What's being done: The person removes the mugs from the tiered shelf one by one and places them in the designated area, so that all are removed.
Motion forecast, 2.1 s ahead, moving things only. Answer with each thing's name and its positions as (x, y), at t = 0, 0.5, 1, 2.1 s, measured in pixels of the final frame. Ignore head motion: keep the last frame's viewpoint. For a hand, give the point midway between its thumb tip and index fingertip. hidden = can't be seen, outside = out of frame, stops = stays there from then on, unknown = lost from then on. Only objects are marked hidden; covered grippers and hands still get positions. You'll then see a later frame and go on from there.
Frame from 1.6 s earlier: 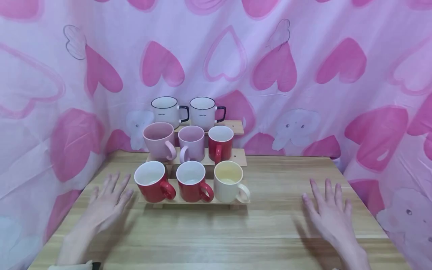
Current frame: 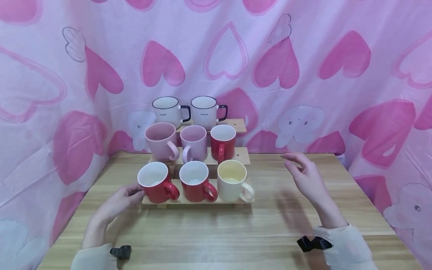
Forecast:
right hand: (285, 159) (257, 129) (234, 110) (222, 110)

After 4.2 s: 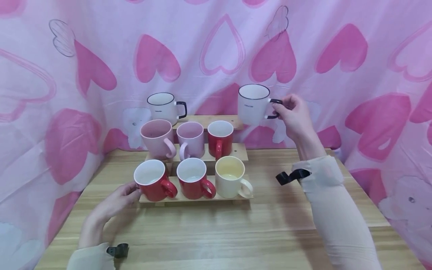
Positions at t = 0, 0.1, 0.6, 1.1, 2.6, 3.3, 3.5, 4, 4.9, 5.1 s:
white mug with black rim and handle: (254, 104) (256, 110) (268, 131) (268, 143) (257, 148) stops
right hand: (278, 104) (280, 108) (291, 131) (280, 149) (262, 158) (260, 160) (260, 160) (262, 156) (287, 144) (293, 140)

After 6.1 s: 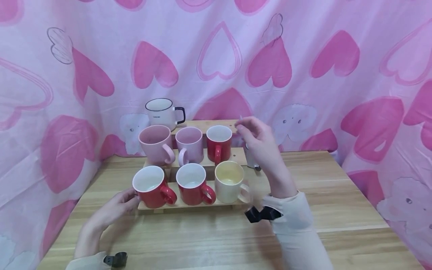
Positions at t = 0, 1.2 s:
right hand: (236, 125) (179, 99)

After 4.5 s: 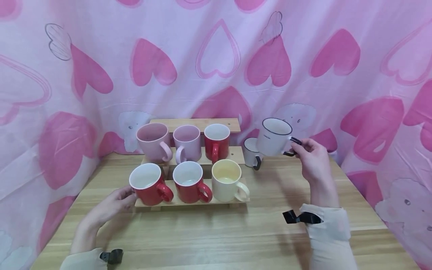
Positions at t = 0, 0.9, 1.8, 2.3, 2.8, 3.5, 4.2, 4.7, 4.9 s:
white mug with black rim and handle: (274, 137) (289, 146) (280, 154) (277, 153) (277, 152) (275, 152) (268, 156) stops
right hand: (293, 142) (299, 151) (287, 159) (283, 161) (282, 162) (282, 163) (290, 160) (286, 152) (275, 151)

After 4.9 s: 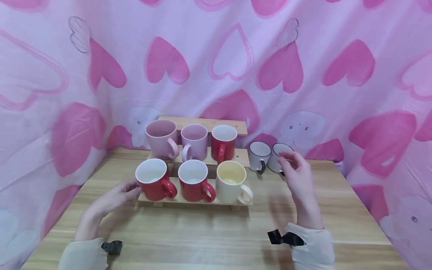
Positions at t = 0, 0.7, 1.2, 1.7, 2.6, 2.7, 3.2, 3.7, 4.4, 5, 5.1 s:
red mug with white inside: (223, 143) (223, 143) (223, 141) (223, 140) (234, 134) (238, 133) (261, 129) (291, 143) (316, 148) (315, 154) (315, 155)
right hand: (281, 156) (233, 153) (218, 155) (229, 151) (245, 141) (249, 140) (276, 137) (309, 152) (331, 158) (330, 163) (329, 164)

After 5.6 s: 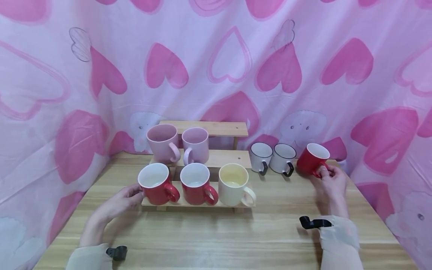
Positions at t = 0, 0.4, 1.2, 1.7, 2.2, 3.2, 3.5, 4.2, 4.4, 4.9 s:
red mug with white inside: (313, 160) (307, 160) (305, 162) stops
right hand: (326, 168) (320, 167) (317, 168) (315, 168) (316, 167) (322, 155) (303, 150) (254, 160) (241, 161) (206, 158)

